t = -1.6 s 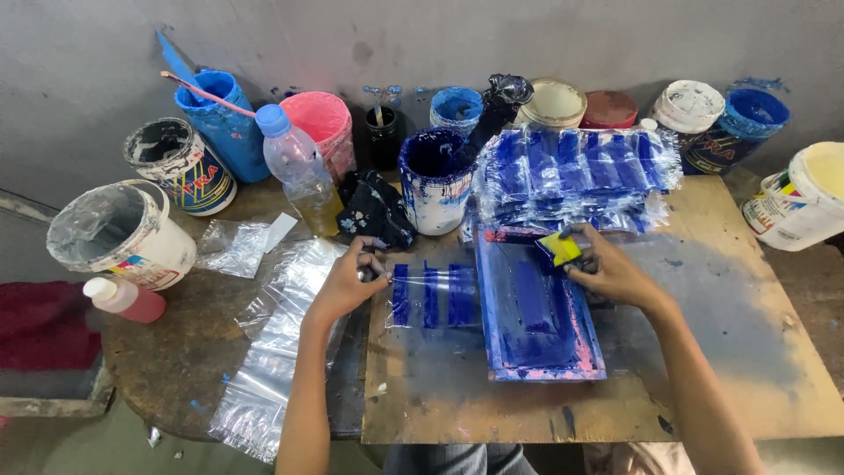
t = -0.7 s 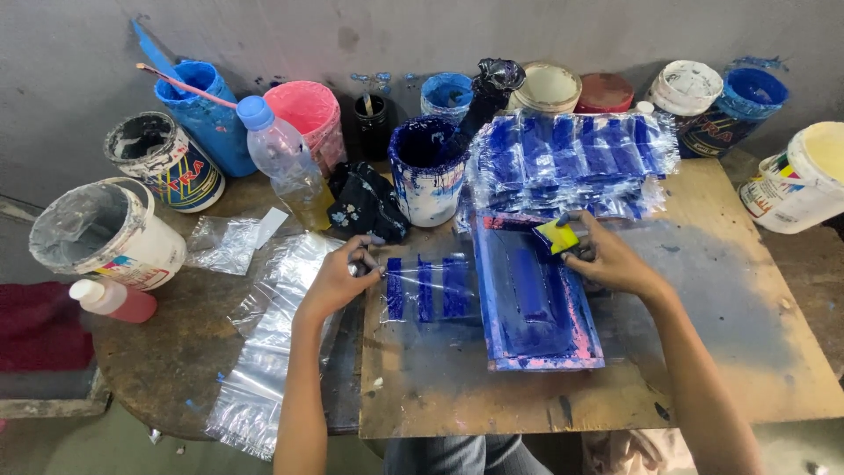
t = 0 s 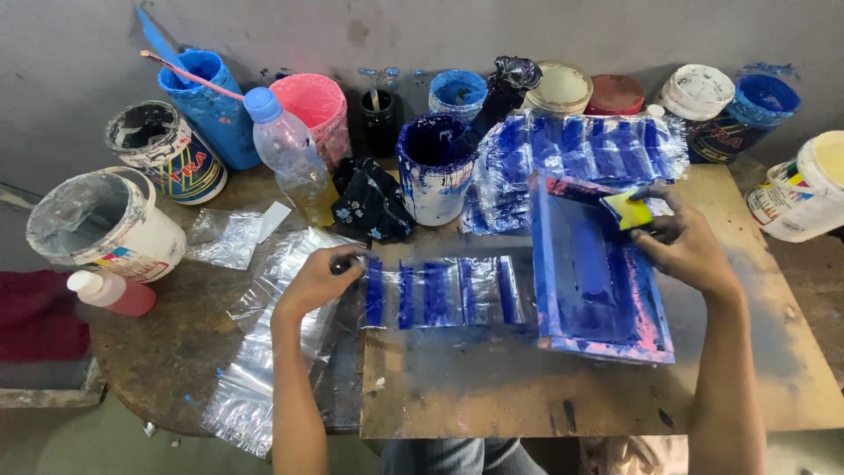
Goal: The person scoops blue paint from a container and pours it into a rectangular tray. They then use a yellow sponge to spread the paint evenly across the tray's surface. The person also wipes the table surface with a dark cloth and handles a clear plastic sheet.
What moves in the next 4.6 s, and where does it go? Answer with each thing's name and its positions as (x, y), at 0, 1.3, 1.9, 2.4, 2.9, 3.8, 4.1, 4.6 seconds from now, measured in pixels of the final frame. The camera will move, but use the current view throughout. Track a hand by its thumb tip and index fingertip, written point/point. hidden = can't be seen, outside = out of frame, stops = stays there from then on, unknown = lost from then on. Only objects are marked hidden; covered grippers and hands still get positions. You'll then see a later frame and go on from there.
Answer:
blue rectangular screen-printing tray: (596, 269) (534, 296) stops
yellow sponge squeegee: (628, 211) (558, 237) (555, 234) (556, 232) (555, 233) (538, 243) (532, 252) (519, 291)
left hand: (364, 263)/(377, 258) (364, 241)/(357, 239) (478, 298)/(470, 238) (496, 315)/(484, 232) (492, 316)/(481, 233) stops
right hand: (633, 237)/(634, 198) (561, 268)/(574, 227) (553, 241)/(557, 215) (550, 240)/(549, 220) (550, 241)/(553, 221) (549, 251)/(546, 246) (543, 260)/(538, 255) (540, 296)/(529, 292)

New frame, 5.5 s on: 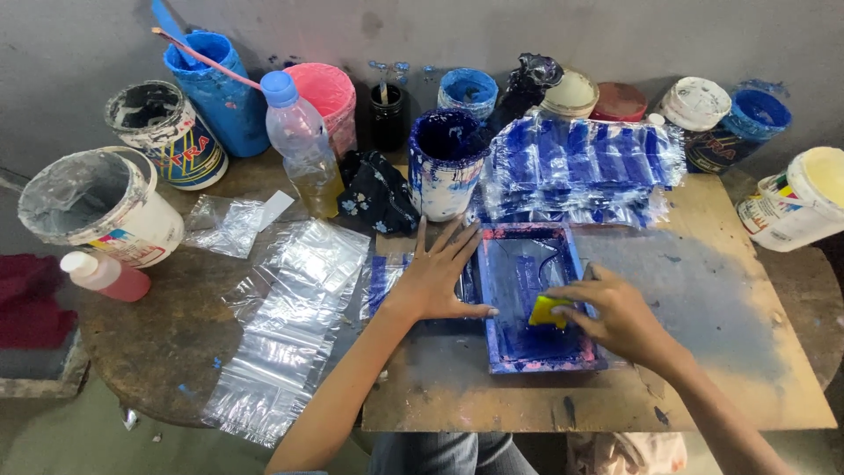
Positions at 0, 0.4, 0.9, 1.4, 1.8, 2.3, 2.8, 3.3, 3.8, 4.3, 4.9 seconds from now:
yellow sponge squeegee: (549, 310) (547, 314) (537, 284) (543, 255) (557, 245) (569, 242) stops
left hand: (494, 314)/(484, 233) (496, 314)/(484, 233) (496, 315)/(485, 233) (497, 314)/(485, 232) (497, 314)/(485, 234) (497, 315)/(485, 234) (433, 249)/(428, 238) (366, 262)/(362, 263) (369, 270)/(358, 272) stops
right hand: (559, 311)/(546, 302) (547, 318)/(543, 302) (534, 289)/(539, 272) (535, 260)/(550, 245) (546, 248)/(562, 232) (556, 245)/(581, 232) (584, 231)/(592, 217) (571, 272)/(575, 237) (571, 273)/(577, 234) (575, 271)/(574, 231) (583, 268)/(585, 232)

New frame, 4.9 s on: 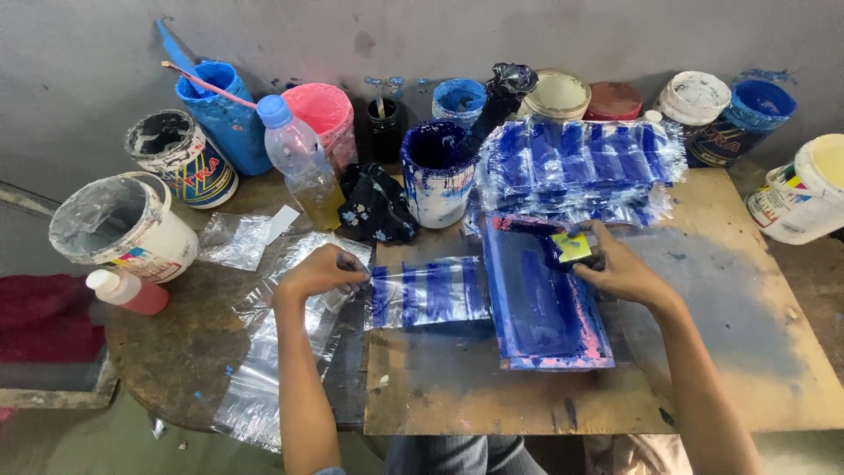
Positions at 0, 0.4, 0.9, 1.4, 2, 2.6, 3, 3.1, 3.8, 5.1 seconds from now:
blue rectangular screen-printing tray: (545, 293) (556, 291) (673, 282) (690, 287) stops
yellow sponge squeegee: (572, 247) (580, 246) (715, 238) (726, 249) stops
clear plastic sheet with blue stripes: (458, 292) (458, 291) (465, 287) (467, 288) (462, 288) (564, 220) (609, 156) (607, 152) (594, 151) (585, 152)
left hand: (371, 279)/(362, 282) (369, 277)/(362, 281) (364, 274)/(362, 282) (370, 281)/(368, 284) (373, 285)/(366, 282) (466, 240)/(458, 237) (502, 155)/(516, 151) (496, 142)/(511, 148) (520, 133)/(519, 120) (543, 135)/(548, 127)
right hand: (584, 268)/(584, 231) (588, 269)/(593, 230) (711, 259)/(722, 230) (732, 272)/(750, 229) (560, 274)/(546, 236) (669, 212)/(703, 168) (721, 134)/(750, 109) (712, 134)/(735, 111) (676, 144)/(673, 125) (612, 130)/(589, 120)

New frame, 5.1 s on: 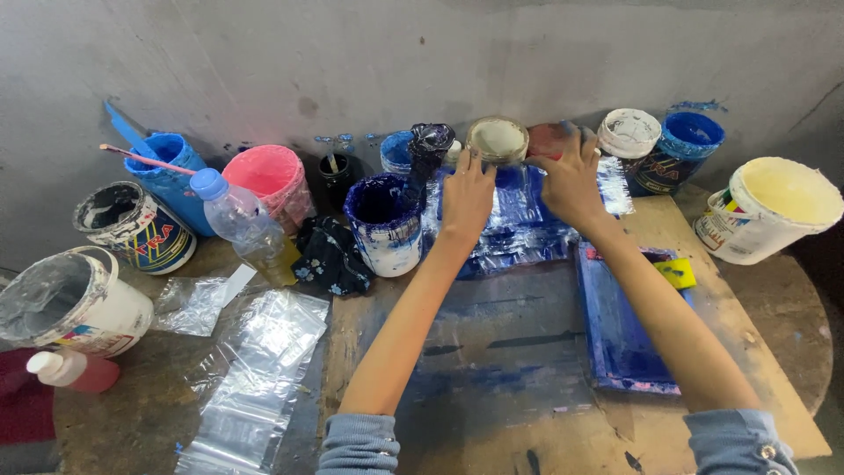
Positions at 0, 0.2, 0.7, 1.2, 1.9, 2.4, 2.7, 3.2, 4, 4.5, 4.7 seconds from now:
dark floral cloth: (331, 259) (331, 259) (331, 259) (331, 259) (333, 255) (354, 277) (360, 276) (356, 275) (337, 276) (367, 310) (381, 320)
left hand: (485, 182)/(489, 174) (488, 184)/(487, 183) (489, 194)/(496, 181) (393, 324)/(409, 308) (348, 285)/(347, 273) (385, 309)/(391, 297) (379, 309)/(387, 301) (376, 304)/(385, 298) (320, 279)/(332, 261) (339, 285)/(349, 271) (386, 298)/(398, 290)
right hand: (550, 173)/(528, 165) (546, 173)/(526, 168) (553, 175)/(540, 151) (526, 266)/(515, 233) (401, 349)/(389, 326) (394, 319)/(403, 303) (387, 310)/(400, 301) (403, 295)/(411, 279) (368, 264)/(424, 204) (390, 279)/(438, 245) (383, 325)/(407, 292)

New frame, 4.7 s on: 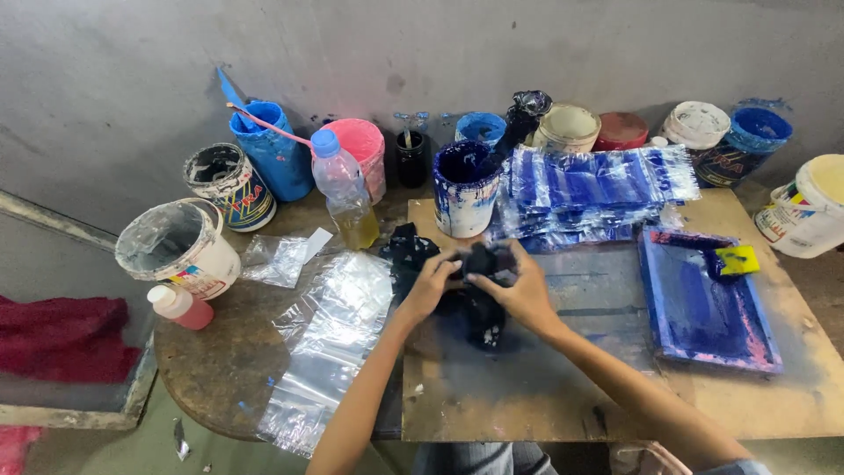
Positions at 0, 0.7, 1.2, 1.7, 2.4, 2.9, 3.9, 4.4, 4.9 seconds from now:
dark floral cloth: (455, 280) (456, 283) (476, 261) (468, 265) (441, 271) (455, 280) (448, 283) (431, 267) (560, 269)
left hand: (463, 258)/(474, 252) (476, 271)/(485, 267) (395, 219)/(392, 227) (394, 229)/(394, 202) (394, 241)/(456, 226) (398, 236)/(453, 226) (388, 223)/(448, 226) (377, 224)/(396, 253) (404, 258)/(388, 258)
right hand: (467, 278)/(488, 251) (503, 285)/(499, 274) (552, 263)/(535, 253) (514, 278)/(510, 264) (446, 269)/(441, 254) (431, 321)/(412, 314) (445, 309)/(433, 296) (428, 285)/(405, 280) (557, 278)/(546, 254)

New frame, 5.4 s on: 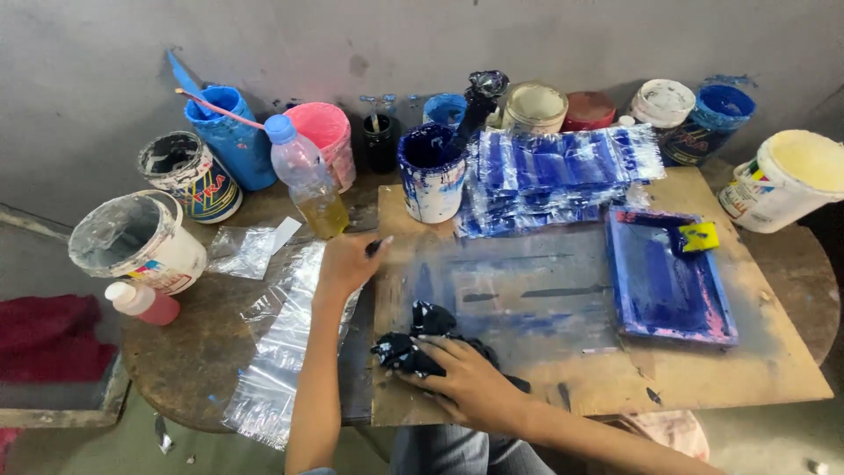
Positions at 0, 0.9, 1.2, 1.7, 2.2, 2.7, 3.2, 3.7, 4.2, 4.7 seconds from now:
blue rectangular screen-printing tray: (669, 276) (670, 276) (650, 278) (464, 333) (423, 330) (419, 321) (376, 324) (313, 340) (321, 338) (321, 345)
yellow sponge squeegee: (698, 236) (702, 240) (698, 230) (511, 268) (453, 269) (451, 264) (406, 254) (337, 259) (348, 260) (347, 266)
dark floral cloth: (433, 347) (437, 336) (431, 326) (605, 252) (663, 247) (681, 199) (610, 313) (423, 388) (723, 313) (426, 273)
left hand: (392, 241)/(381, 239) (641, 300)/(601, 265) (599, 288)/(598, 252) (416, 348)/(415, 298) (379, 350)/(369, 311) (376, 346)/(364, 302) (329, 360)/(309, 321) (263, 385)/(235, 344) (272, 380)/(249, 336) (270, 386)/(249, 344)
right hand: (424, 393)/(399, 374) (443, 387)/(428, 340) (446, 372)/(445, 372) (599, 271)/(590, 245) (642, 263)/(636, 237) (656, 212)/(657, 191) (582, 362)/(570, 318) (430, 442)/(414, 436) (731, 331)/(719, 294) (441, 297)/(406, 287)

